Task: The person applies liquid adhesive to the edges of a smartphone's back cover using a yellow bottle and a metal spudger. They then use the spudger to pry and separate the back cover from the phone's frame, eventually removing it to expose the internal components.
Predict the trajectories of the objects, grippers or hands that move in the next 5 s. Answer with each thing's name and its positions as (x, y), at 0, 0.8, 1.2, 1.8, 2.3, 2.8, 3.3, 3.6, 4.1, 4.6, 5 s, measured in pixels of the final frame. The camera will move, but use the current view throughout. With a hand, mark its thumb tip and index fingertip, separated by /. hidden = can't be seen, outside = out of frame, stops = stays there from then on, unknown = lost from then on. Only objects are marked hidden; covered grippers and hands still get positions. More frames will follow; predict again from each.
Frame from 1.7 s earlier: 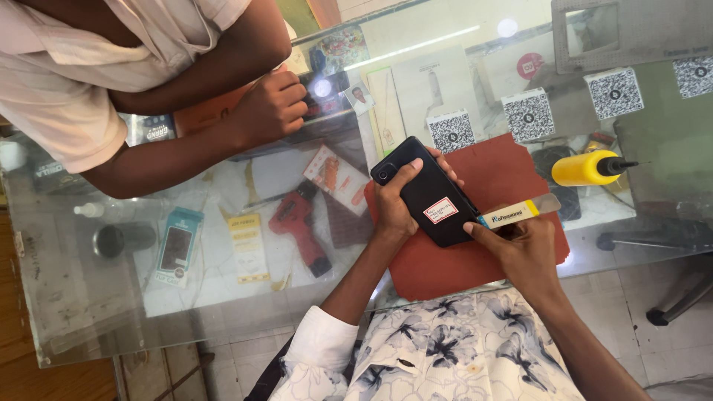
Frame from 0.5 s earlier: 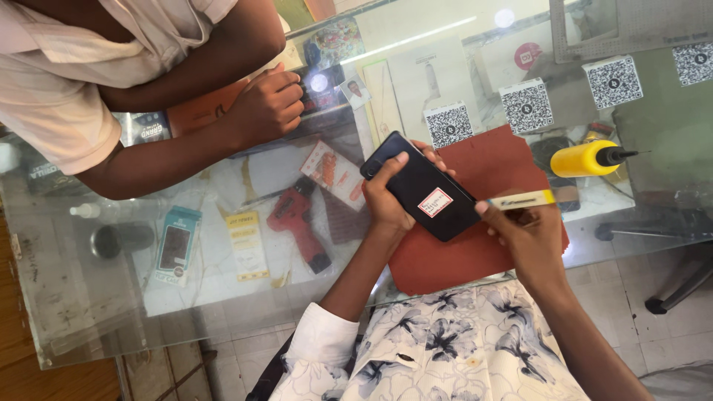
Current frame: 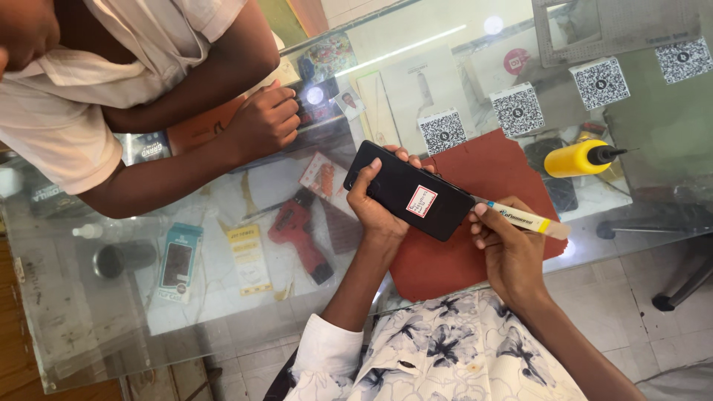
black smartphone: (410, 192) (388, 181) (428, 158) (445, 205) (450, 198) (416, 173) (393, 176) (411, 180) (445, 188) (444, 197) (442, 205)
black phone back cover: (410, 192) (388, 181) (428, 158) (445, 205) (450, 198) hidden hidden hidden hidden hidden hidden
flat metal spudger with label: (521, 218) (489, 227) (575, 154) (490, 122) (494, 124) (481, 120) (467, 113) (461, 118) (470, 118) (475, 122) (476, 119)
left hand: (374, 166)/(391, 150) (346, 163)/(358, 144) (368, 181)/(384, 140) (452, 209)/(434, 157) (447, 202)/(436, 172) (443, 178)/(434, 167) (433, 171)/(429, 169) (429, 185)/(428, 175) (427, 186)/(429, 180) stops
right hand: (486, 208)/(490, 211) (449, 214)/(455, 225) (507, 160)/(512, 160) (463, 170)/(470, 164) (467, 171)/(465, 153) (470, 151)/(465, 138) (457, 143)/(455, 136) (455, 151)/(451, 142) (454, 155)/(454, 147) stops

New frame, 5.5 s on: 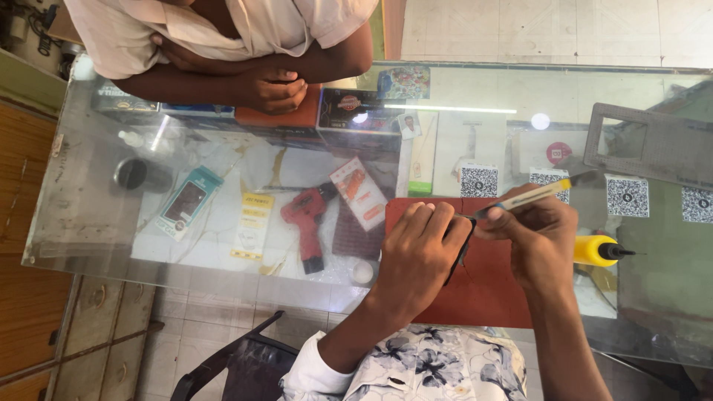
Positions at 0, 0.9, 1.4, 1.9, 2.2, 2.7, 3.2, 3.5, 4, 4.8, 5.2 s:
black smartphone: (462, 247) (455, 246) (447, 246) (433, 243) (405, 226) (410, 234) stops
black phone back cover: hidden (452, 246) (447, 246) (433, 243) (405, 226) (410, 234) stops
flat metal spudger with label: (531, 196) (537, 207) (506, 245) stops
yellow squeeze bottle with black nozzle: (594, 251) (594, 251) (594, 251) (587, 249) (489, 230) (451, 228) (450, 231) (450, 239) (454, 252) (465, 277) (470, 290)
left hand: (453, 230)/(455, 225) (447, 228)/(453, 225) (445, 228)/(448, 224) (439, 225)/(430, 211) (408, 202)/(385, 180) (408, 210)/(385, 189) stops
right hand: (488, 212)/(493, 209) (497, 220)/(498, 218) (576, 286)/(593, 292) (554, 245)/(591, 232) (470, 238)/(501, 211) (438, 233)/(459, 213) (437, 236)/(458, 216) (439, 245)/(460, 223) (443, 258)/(465, 235) (454, 283)/(475, 260) (456, 295)/(480, 273)

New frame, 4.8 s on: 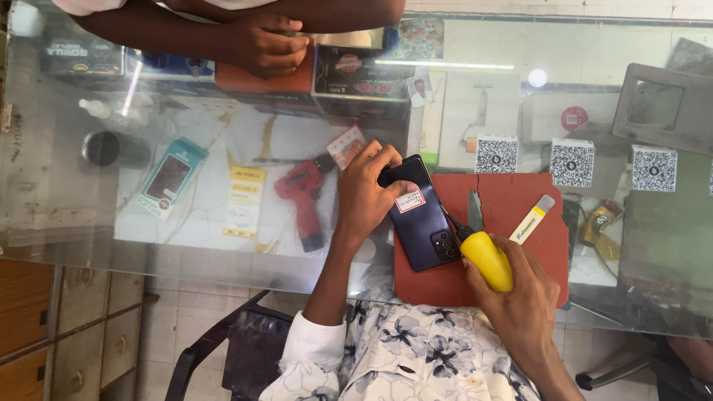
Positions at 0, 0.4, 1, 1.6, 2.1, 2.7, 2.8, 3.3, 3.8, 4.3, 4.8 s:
black smartphone: (420, 214) (421, 215) (420, 217) (418, 218) (419, 219) (431, 222) (430, 223) (430, 227) (429, 229) (426, 232) (425, 233)
black phone back cover: (420, 214) (421, 215) (420, 217) (418, 218) (419, 219) (431, 222) (430, 223) (430, 227) (428, 229) (424, 234) (422, 235)
flat metal spudger with label: (529, 223) (529, 223) (529, 223) (529, 223) (529, 223) (529, 223) (536, 227) (514, 212) (501, 190) (505, 205) (504, 216)
yellow squeeze bottle with black nozzle: (485, 258) (489, 272) (496, 298) (501, 320) (623, 238) (627, 220) stops
left hand: (421, 188)/(395, 166) (421, 187)/(396, 167) (421, 189)/(394, 168) (417, 188)/(393, 169) (418, 188)/(397, 170) (442, 200)/(426, 165) (441, 203)/(429, 164) (436, 205)/(431, 172) (435, 209)/(430, 178) (431, 210)/(428, 185) (428, 208)/(424, 190)
right hand: (470, 263)/(493, 239) (472, 276)/(497, 252) (477, 299)/(504, 279) (482, 321)/(508, 300) (591, 237)/(649, 237) (544, 241)/(559, 251) (509, 233)/(531, 244) (496, 223)/(506, 222) (467, 195)/(467, 192) (468, 207)/(470, 202) (467, 216)/(471, 212)

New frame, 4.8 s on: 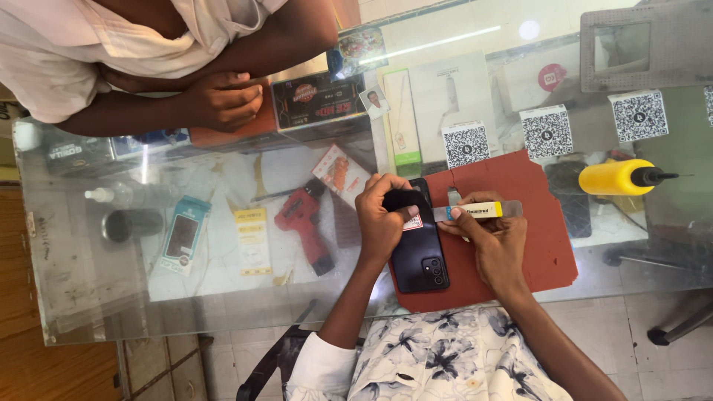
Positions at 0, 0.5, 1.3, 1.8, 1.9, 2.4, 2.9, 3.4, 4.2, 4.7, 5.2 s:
flat metal spudger with label: (477, 211) (478, 227) (473, 219) (482, 240) (481, 238) (477, 230) (475, 224) (486, 238) (478, 250) (484, 269) (480, 263)
left hand: (418, 209)/(407, 194) (416, 210)/(404, 197) (413, 215)/(398, 200) (407, 213)/(395, 200) (409, 212)/(395, 199) (411, 212)/(397, 198) (411, 214)/(397, 201) (410, 216)/(393, 203) (407, 218)/(391, 205) (407, 225)/(392, 215) (401, 218)/(389, 211)
right hand: (456, 210)/(459, 204) (459, 220)/(462, 215) (456, 216)/(453, 215) (462, 233)/(459, 229) (461, 233)/(458, 228) (456, 229)/(452, 225) (457, 223)/(455, 222) (465, 236)/(463, 233) (463, 249)/(460, 249) (461, 269)/(459, 269) (461, 265)/(457, 265)

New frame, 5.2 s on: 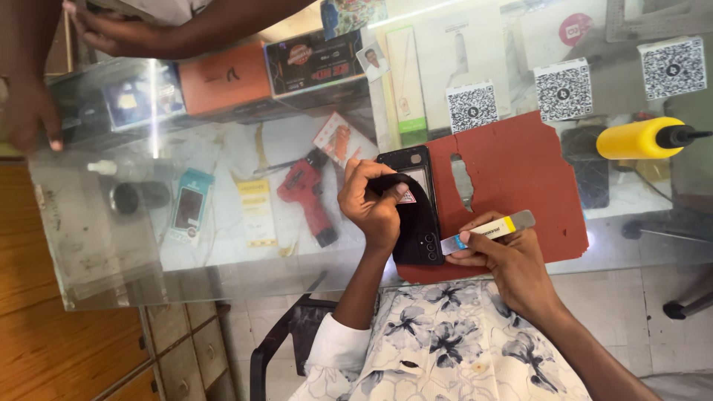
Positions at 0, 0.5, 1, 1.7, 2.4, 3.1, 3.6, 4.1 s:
black smartphone: (413, 206) (423, 208) (460, 226) (444, 215) (461, 203) (460, 211) (468, 214) (462, 207)
black phone back cover: (414, 217) (420, 228) (451, 253) (388, 305) (389, 279) (359, 251) (360, 249) (350, 242)
flat metal spudger with label: (488, 232) (518, 224) (495, 202) (466, 176) (533, 169) (533, 177) stops
left hand: (404, 185)/(391, 177) (426, 203)/(417, 190) (469, 236)/(483, 233) (362, 346)/(380, 350) (436, 305)/(381, 253) (411, 268)/(382, 213) (409, 258)/(376, 208) (385, 226)/(327, 212)
right hand: (468, 234)/(464, 234) (494, 219)/(486, 224) (478, 192)/(470, 149) (482, 181)/(475, 145) (538, 196)/(553, 165) (462, 247)/(459, 183) (458, 248)/(475, 192) (445, 240)/(488, 197)

